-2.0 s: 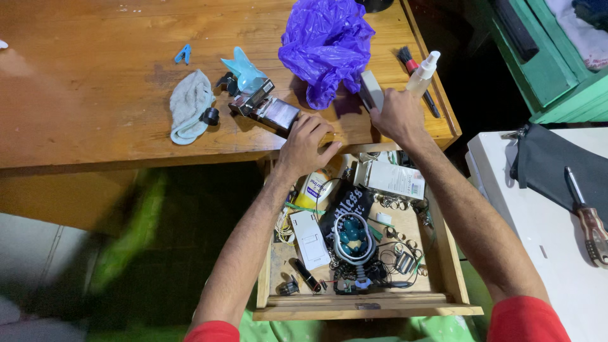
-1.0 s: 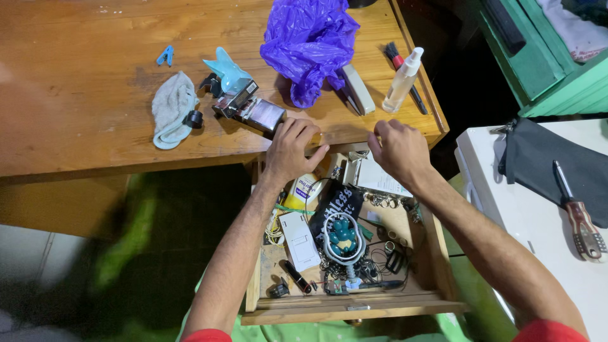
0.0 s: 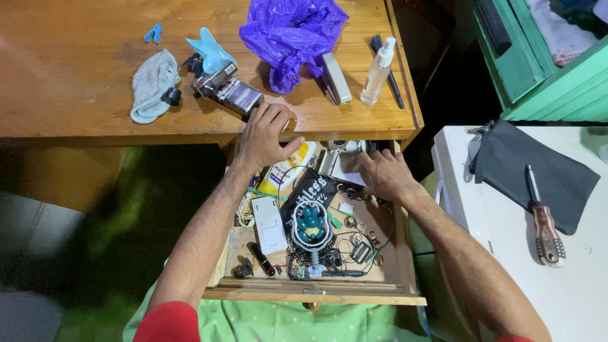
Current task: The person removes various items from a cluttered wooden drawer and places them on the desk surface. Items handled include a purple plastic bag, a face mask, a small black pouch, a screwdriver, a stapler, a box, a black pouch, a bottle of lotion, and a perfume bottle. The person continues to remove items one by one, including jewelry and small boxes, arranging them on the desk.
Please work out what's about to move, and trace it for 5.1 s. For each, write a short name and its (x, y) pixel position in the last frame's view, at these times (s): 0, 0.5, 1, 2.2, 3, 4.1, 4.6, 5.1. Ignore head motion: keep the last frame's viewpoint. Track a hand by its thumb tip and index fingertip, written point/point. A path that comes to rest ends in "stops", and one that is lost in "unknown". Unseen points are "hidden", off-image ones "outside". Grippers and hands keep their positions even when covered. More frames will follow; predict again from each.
white product box: (346, 167) (353, 164) (374, 165) (367, 170) (361, 178) (361, 180) (354, 180) (358, 169)
left hand: (300, 140)/(292, 120) (320, 167)/(313, 151) (334, 164)/(331, 156) (358, 178)/(350, 155) (357, 184)/(349, 163) (357, 189)/(359, 166) (350, 187)/(352, 164) (322, 238)/(331, 187)
right hand: (368, 191)/(363, 156) (370, 188)/(369, 149) (392, 175)/(378, 148) (383, 187)/(371, 170) (371, 181)/(361, 162) (371, 181)/(363, 161) (373, 182)/(363, 161) (377, 180)/(365, 158)

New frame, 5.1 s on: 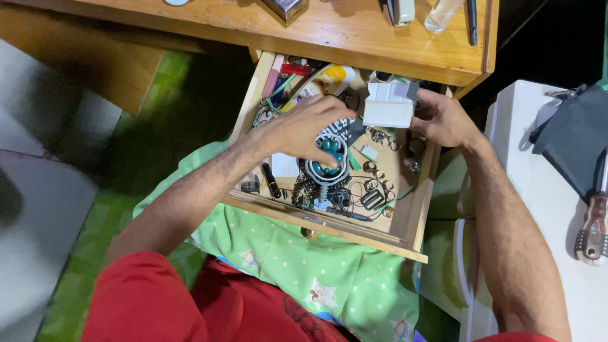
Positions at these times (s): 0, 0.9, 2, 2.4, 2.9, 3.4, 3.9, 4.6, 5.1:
white product box: (390, 102) (389, 102) (391, 100) (397, 88) (402, 57) (394, 13) outside outside outside
teal and white round toy: (328, 159) (330, 166) (339, 153) (346, 118) outside outside outside outside outside
left hand: (332, 167)/(355, 115) (304, 183)/(348, 153) (325, 160)/(330, 154) (322, 130)/(338, 114) (316, 23)/outside outside outside outside outside
right hand: (407, 123)/(401, 97) (405, 125)/(399, 100) (404, 124)/(397, 96) (404, 115)/(400, 93) (407, 82)/(416, 70) (399, 39)/(415, 25) outside outside (348, 0)/outside

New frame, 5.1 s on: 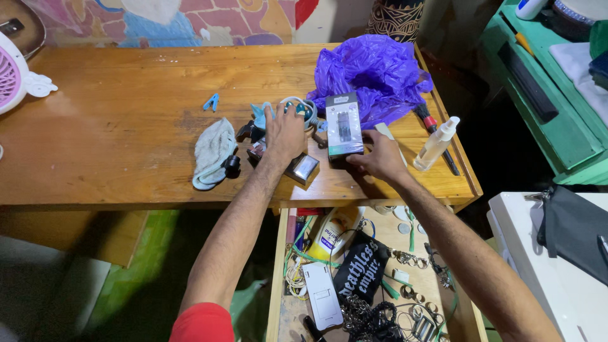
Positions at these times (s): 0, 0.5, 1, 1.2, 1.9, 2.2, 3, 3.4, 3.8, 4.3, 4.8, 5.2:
black drawstring pouch with white lettering: (361, 271) (361, 271) (361, 271) (361, 271) (361, 271) (370, 273) (369, 286) (369, 285) (369, 298) (379, 324) (372, 326) (373, 326)
thin black cable: hidden (349, 232) (349, 232) (349, 232) (349, 232) (349, 232) (359, 239) stops
left hand: (301, 135)/(296, 124) (295, 136)/(293, 119) (330, 208)/(324, 202) (343, 251)/(340, 239) (355, 280)/(340, 256) (355, 274)/(349, 262) (361, 252)/(354, 247) (360, 249)/(356, 249) (364, 257)/(359, 256) (364, 265)/(355, 262) (359, 272)/(351, 269) (361, 274)/(356, 269)
right hand: (348, 159)/(358, 136) (353, 164)/(364, 143) (367, 211)/(371, 197) (372, 244)/(373, 228) (398, 283)/(399, 267) (398, 284)/(398, 272) (397, 288)/(395, 274) (390, 321)/(388, 268) (384, 291)/(384, 284) (397, 308)/(397, 302) (394, 314)/(392, 316) (393, 306)/(389, 304)

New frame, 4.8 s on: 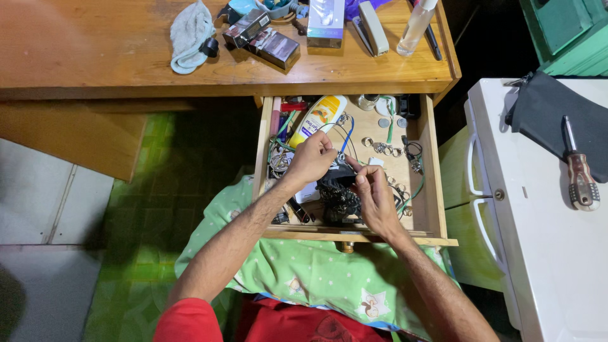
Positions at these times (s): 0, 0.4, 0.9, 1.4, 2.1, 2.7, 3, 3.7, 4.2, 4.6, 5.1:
black drawstring pouch with white lettering: (338, 177) (338, 176) (365, 147) (357, 138) (333, 109) (289, 16) outside outside outside outside outside
dark cigarette pack: (276, 48) (276, 48) (276, 48) (276, 48) (276, 48) (276, 48) (272, 54) (246, 25) (234, 22) stops
dark cigarette pack: (247, 28) (247, 28) (247, 28) (247, 28) (247, 28) (247, 28) (238, 19) outside outside stops
thin black cable: (339, 131) (339, 130) (328, 124) stops
left hand: (334, 153)/(327, 151) (337, 155)/(332, 153) (353, 181)/(354, 137) (354, 165)/(351, 141) (333, 149)/(322, 136) (287, 92)/(268, 59) (288, 68)/(262, 28) (249, 48)/(237, 27) (248, 47)/(235, 32) stops
right hand: (360, 175)/(359, 179) (359, 167)/(357, 169) (392, 126)/(385, 128) (407, 107)/(400, 109) (332, 126)/(331, 133) (299, 39)/(301, 48) (290, 1)/(296, 9) outside outside outside outside

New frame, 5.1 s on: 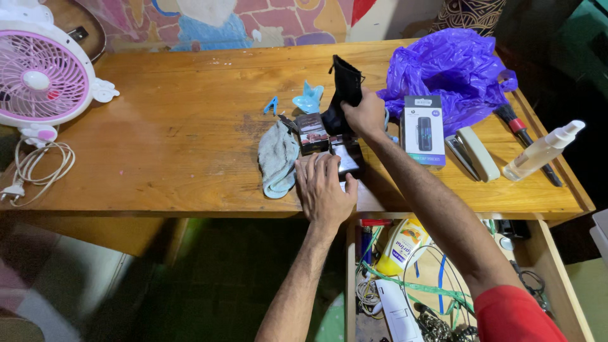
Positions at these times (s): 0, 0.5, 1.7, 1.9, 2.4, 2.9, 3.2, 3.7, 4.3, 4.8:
small black round cap: (305, 186) (305, 186) (305, 186) (305, 186) (305, 186) (305, 186) (305, 186) (305, 175) (312, 151) (311, 148)
light grey sock: (277, 159) (277, 159) (277, 159) (277, 159) (277, 159) (277, 159) (277, 159) (277, 159) (272, 144) (271, 144)
left hand: (348, 175)/(336, 159) (349, 177)/(339, 161) (450, 267)/(446, 251) (399, 228)/(388, 221) (318, 203)/(294, 183) (311, 200)/(289, 179) (306, 195)/(285, 172) (311, 182)/(302, 164) (315, 152)/(303, 143) (310, 146)/(301, 142)
right hand: (343, 104)/(352, 95) (365, 109)/(375, 96) (475, 254)/(473, 242) (486, 272)/(482, 257) (422, 253)/(417, 236) (362, 216)/(359, 199) (338, 199)/(335, 182) (322, 188)/(322, 171) (332, 180)/(330, 168) (346, 182)/(344, 171)

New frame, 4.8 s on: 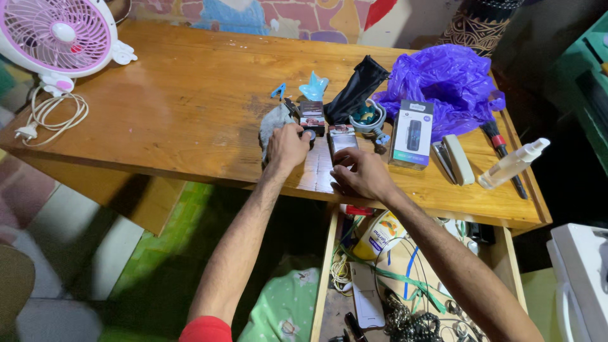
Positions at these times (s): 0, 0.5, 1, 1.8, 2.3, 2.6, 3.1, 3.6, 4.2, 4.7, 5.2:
white and yellow lotion bottle: (378, 237) (378, 237) (390, 232) (416, 252) (479, 288) (518, 262) (599, 177) (559, 134) (544, 127) stops
light grey sock: (274, 126) (280, 145) stops
left hand: (308, 134)/(301, 129) (337, 168)/(330, 163) (378, 252)/(371, 228) (398, 271)/(394, 242) (462, 297)/(472, 253) (498, 267)/(493, 201) (470, 201)/(469, 184) (469, 198)/(466, 189) (466, 197)/(462, 191) (466, 195)/(457, 194) (463, 197)/(455, 199)
right hand: (336, 170)/(336, 160) (365, 202)/(363, 188) (399, 252)/(397, 238) (446, 276)/(448, 251) (483, 306)/(483, 269) (516, 290)/(518, 262) (563, 203)/(568, 195) (527, 154)/(545, 153) (512, 150)/(530, 150) (518, 163)/(540, 158) (483, 233)/(493, 231)

